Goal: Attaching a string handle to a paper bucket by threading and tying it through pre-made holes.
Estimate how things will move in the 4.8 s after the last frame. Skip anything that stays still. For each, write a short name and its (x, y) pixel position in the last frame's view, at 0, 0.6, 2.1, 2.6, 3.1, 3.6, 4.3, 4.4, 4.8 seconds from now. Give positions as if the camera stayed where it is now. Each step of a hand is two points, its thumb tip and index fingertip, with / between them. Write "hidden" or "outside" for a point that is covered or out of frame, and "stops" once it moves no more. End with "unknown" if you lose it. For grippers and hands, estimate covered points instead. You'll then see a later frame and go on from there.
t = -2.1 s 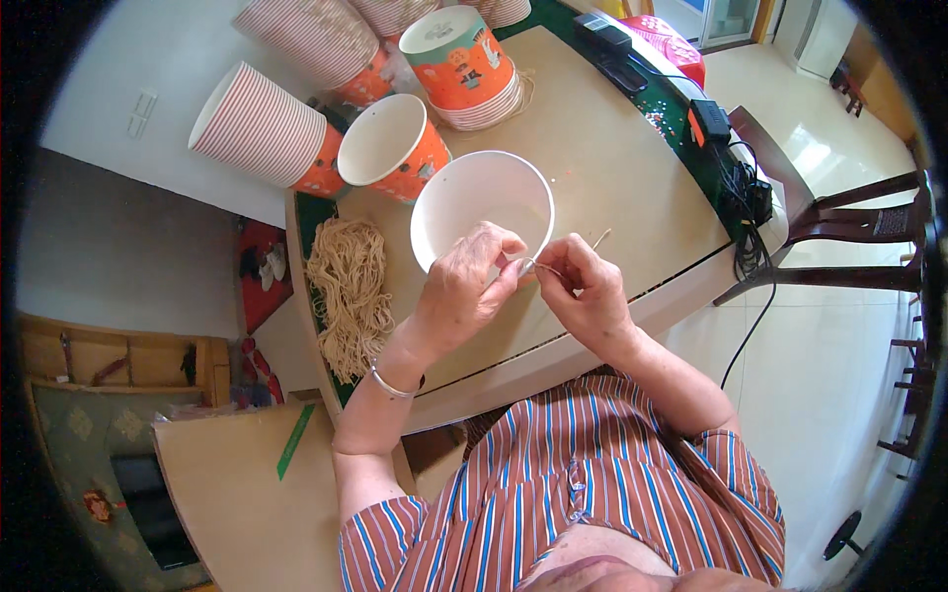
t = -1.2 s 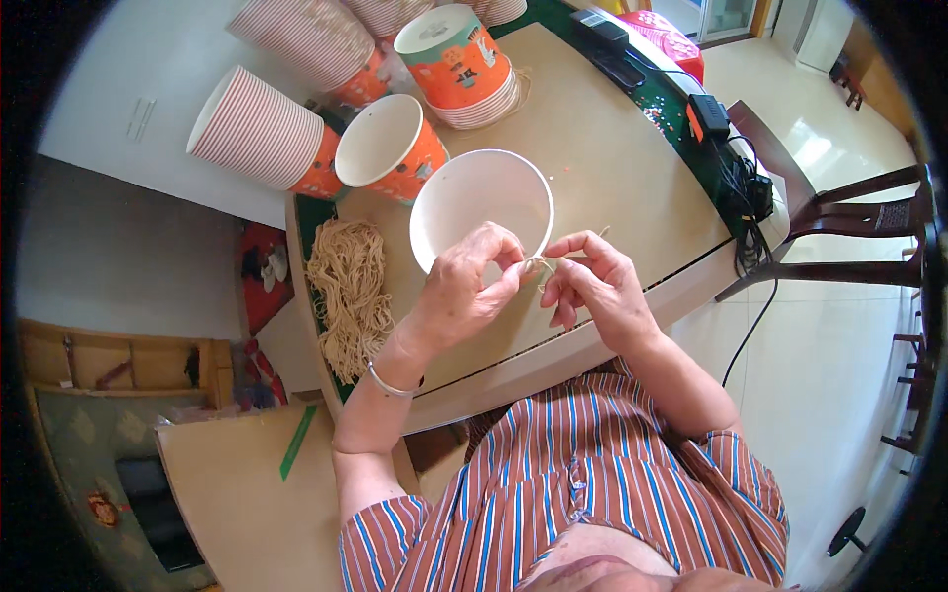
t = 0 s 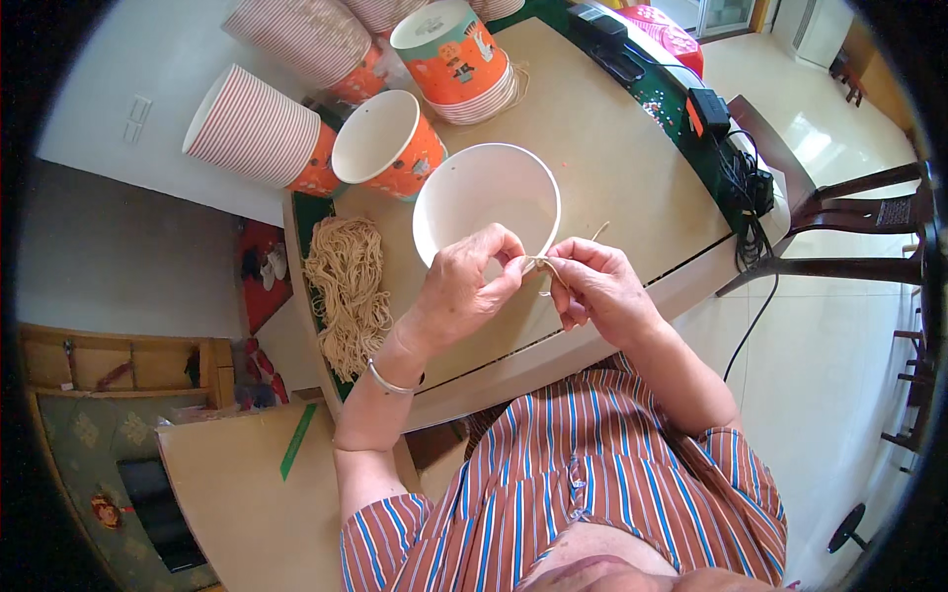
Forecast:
left hand: (520, 261)/(514, 258) (526, 267)/(523, 262) (530, 255)/(538, 226) (530, 261)/(542, 227) (531, 262)/(541, 228) (531, 261)/(543, 229) (527, 262)/(550, 234) (526, 257)/(544, 230) (532, 266)/(544, 247)
right hand: (555, 256)/(544, 267) (555, 254)/(547, 270) (568, 257)/(554, 258) (560, 267)/(549, 279) (559, 265)/(547, 285) (560, 267)/(552, 285) (552, 291)/(553, 303) (556, 290)/(555, 304) (564, 264)/(561, 281)

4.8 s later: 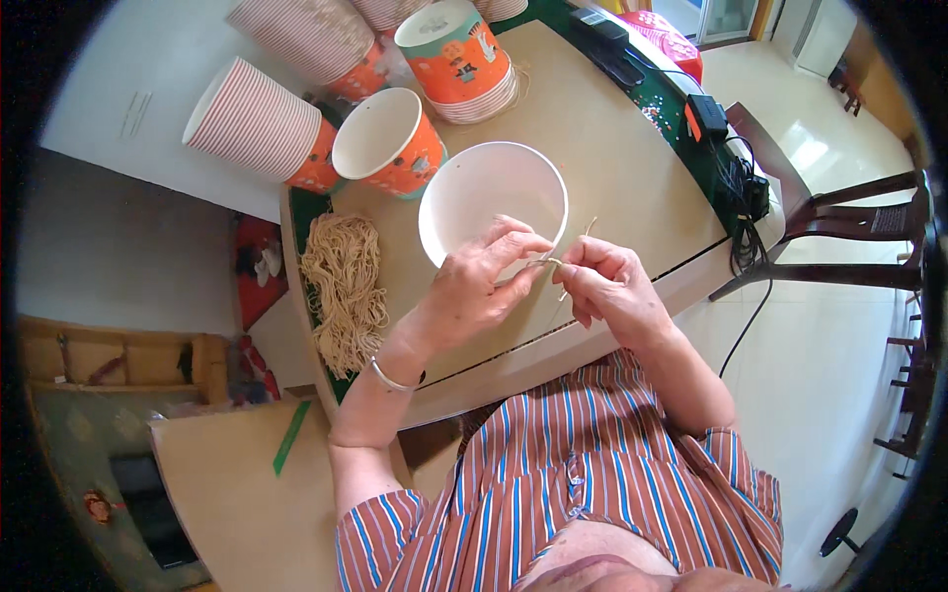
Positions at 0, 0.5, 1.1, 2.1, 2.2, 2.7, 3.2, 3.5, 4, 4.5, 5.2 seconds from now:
piece of beige string: (552, 260) (554, 259) (548, 257) (544, 259) (539, 259) (543, 262) (555, 263) (558, 261) (565, 268) stops
left hand: (531, 264)/(543, 245) (532, 265)/(531, 256) (532, 261)/(531, 251) (526, 261)/(522, 253) (525, 261)/(521, 253) (528, 269)/(521, 261) (517, 267)/(513, 256) (518, 266)/(529, 248) (550, 272)/(553, 256) (549, 275)/(553, 263) (545, 276)/(554, 243)
right hand: (563, 263)/(559, 279) (562, 261)/(560, 277) (554, 265)/(554, 253) (549, 270)/(546, 262) (543, 266)/(543, 260) (549, 267)/(549, 264) (565, 275)/(570, 246) (577, 263)/(572, 234) (575, 273)/(568, 242) (600, 261)/(581, 218) (595, 256)/(579, 223)

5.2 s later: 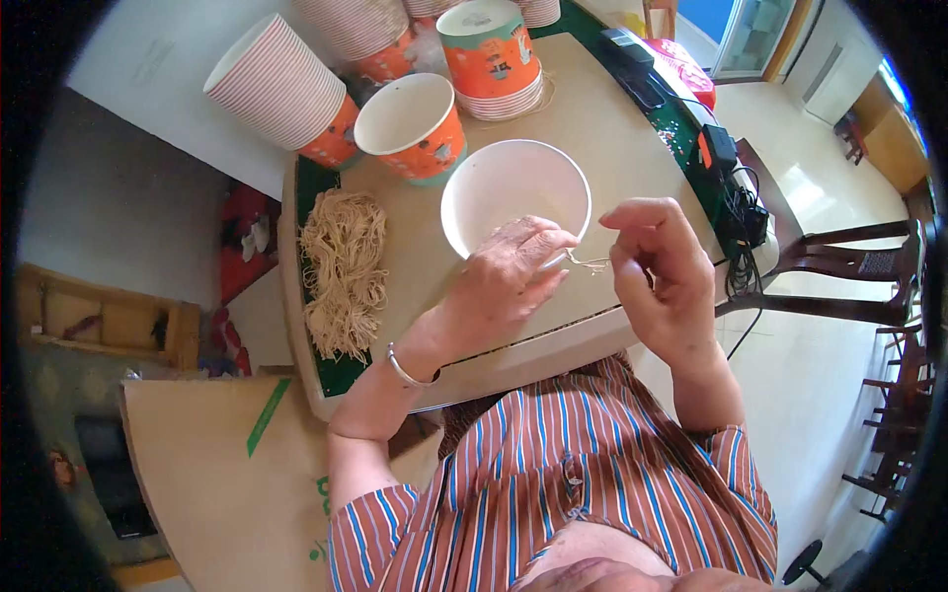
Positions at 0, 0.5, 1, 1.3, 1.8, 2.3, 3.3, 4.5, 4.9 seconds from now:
orange paper bucket with white interior: (515, 206) (514, 206) (512, 203) (514, 202) (514, 201) (508, 202) (528, 240) (525, 245) (504, 268)
piece of beige string: (588, 263) (589, 263) (590, 251) (585, 250) (590, 252) (580, 254) (504, 262) (465, 279) (471, 285)
left hand: (560, 272)/(573, 241) (574, 268)/(574, 253) (558, 260)/(554, 252) (559, 262)/(557, 249) (563, 259)/(562, 250) (556, 266)/(555, 241) (515, 311)/(523, 293) (410, 240)/(449, 231) (386, 239)/(421, 224)
right hand: (619, 255)/(611, 221) (615, 255)/(607, 223) (633, 247)/(623, 205) (623, 248)/(612, 206) (623, 248)/(614, 209) (627, 229)/(614, 196) (558, 276)/(537, 270) (522, 341)/(505, 336) (538, 308)/(513, 296)

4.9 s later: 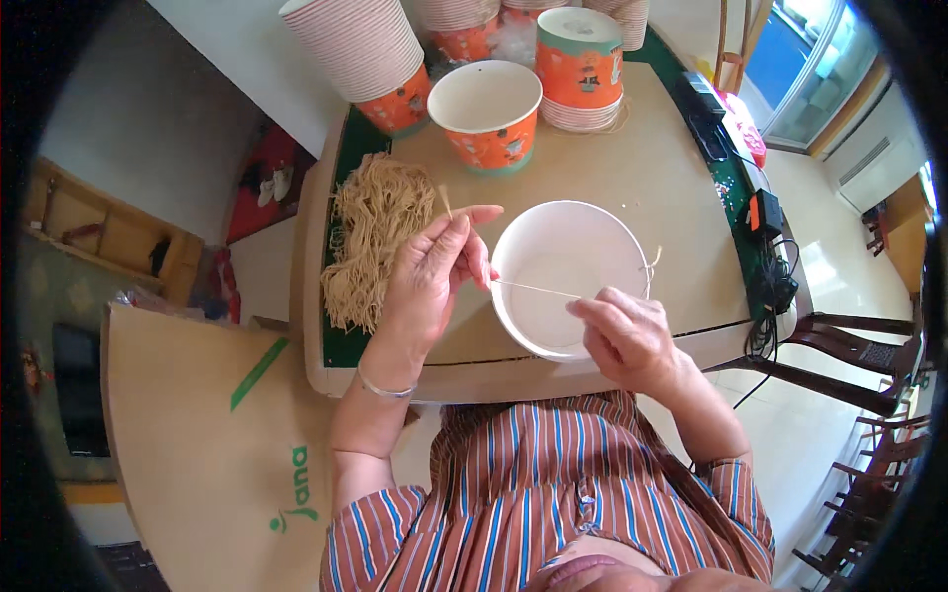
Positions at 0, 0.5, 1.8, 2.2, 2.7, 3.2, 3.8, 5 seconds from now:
orange paper bucket with white interior: (570, 280) (559, 293) (555, 321) (564, 314) (557, 319) (559, 320) (585, 305) (615, 284)
piece of beige string: (533, 289) (532, 313) (519, 386) (488, 334) (502, 331) (503, 336) (496, 352) (547, 327)
left hand: (456, 218)/(493, 213) (459, 275)/(497, 262) (464, 306)/(509, 295) (473, 306)/(514, 290) (505, 350)/(515, 330) (497, 355)/(497, 345) (456, 336)/(460, 326) (511, 319)/(509, 313)
right hand: (589, 326)/(573, 309) (618, 315)/(593, 300) (596, 393)/(569, 390) (516, 354)/(516, 321) (500, 343)/(503, 327) (506, 343)/(509, 335) (538, 375)/(537, 352) (582, 332)/(580, 316)

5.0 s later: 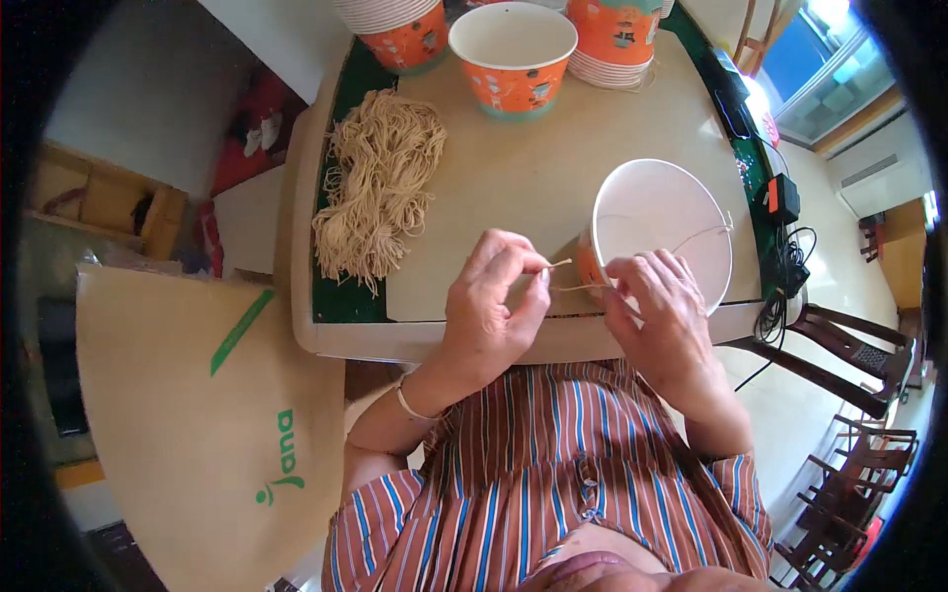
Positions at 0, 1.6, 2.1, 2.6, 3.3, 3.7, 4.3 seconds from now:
piece of beige string: (578, 287) (611, 278) (687, 247) (680, 259) (705, 249) (705, 245) (612, 283)
left hand: (538, 275)/(537, 268) (579, 272)/(586, 260) (580, 279)/(582, 268) (561, 281)/(557, 277) (580, 261)/(563, 262) (581, 254)/(563, 258) (576, 244)/(575, 259)
right hand: (614, 296)/(616, 278) (637, 300)/(638, 281) (616, 316)/(615, 291) (590, 328)/(584, 302) (596, 264)/(592, 249) (594, 264)/(597, 256) (612, 239)/(619, 231)

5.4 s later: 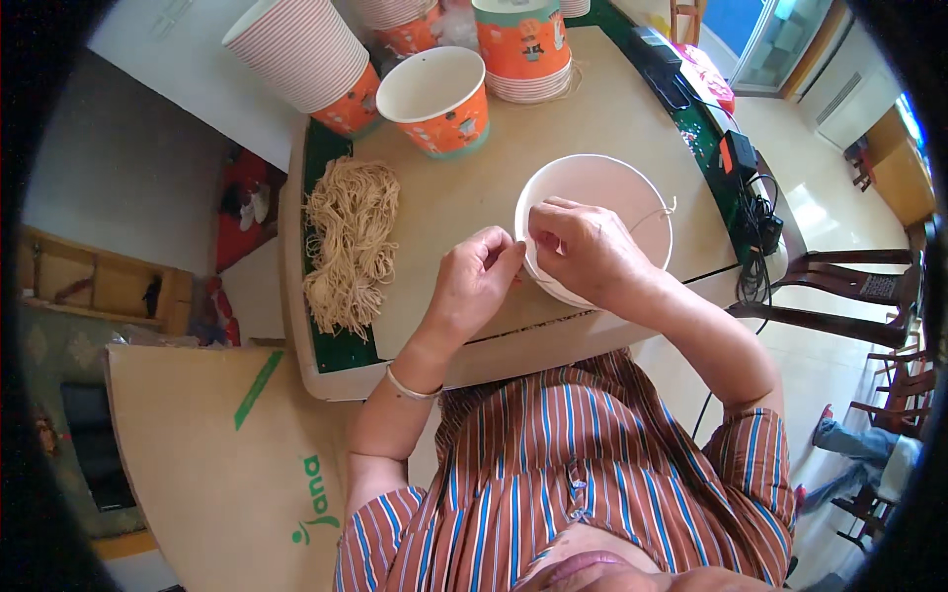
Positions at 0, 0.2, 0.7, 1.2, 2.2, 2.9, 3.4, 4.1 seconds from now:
piece of beige string: (545, 280) (544, 279) (638, 227) (547, 278) (548, 265) (549, 255) (538, 241) (535, 221)
left hand: (516, 246)/(515, 264) (519, 244)/(515, 262) (515, 242)/(517, 260) (517, 239)/(520, 260) (519, 236)/(522, 259) (533, 239)/(527, 215) (530, 224)/(527, 219) (528, 216)/(524, 211)
right hand: (543, 247)/(547, 242) (542, 240)/(542, 228) (529, 246)/(535, 246) (538, 242)/(536, 231) (561, 228)/(563, 221) (558, 227)/(555, 220) (550, 255)/(551, 242) (543, 226)/(543, 217)

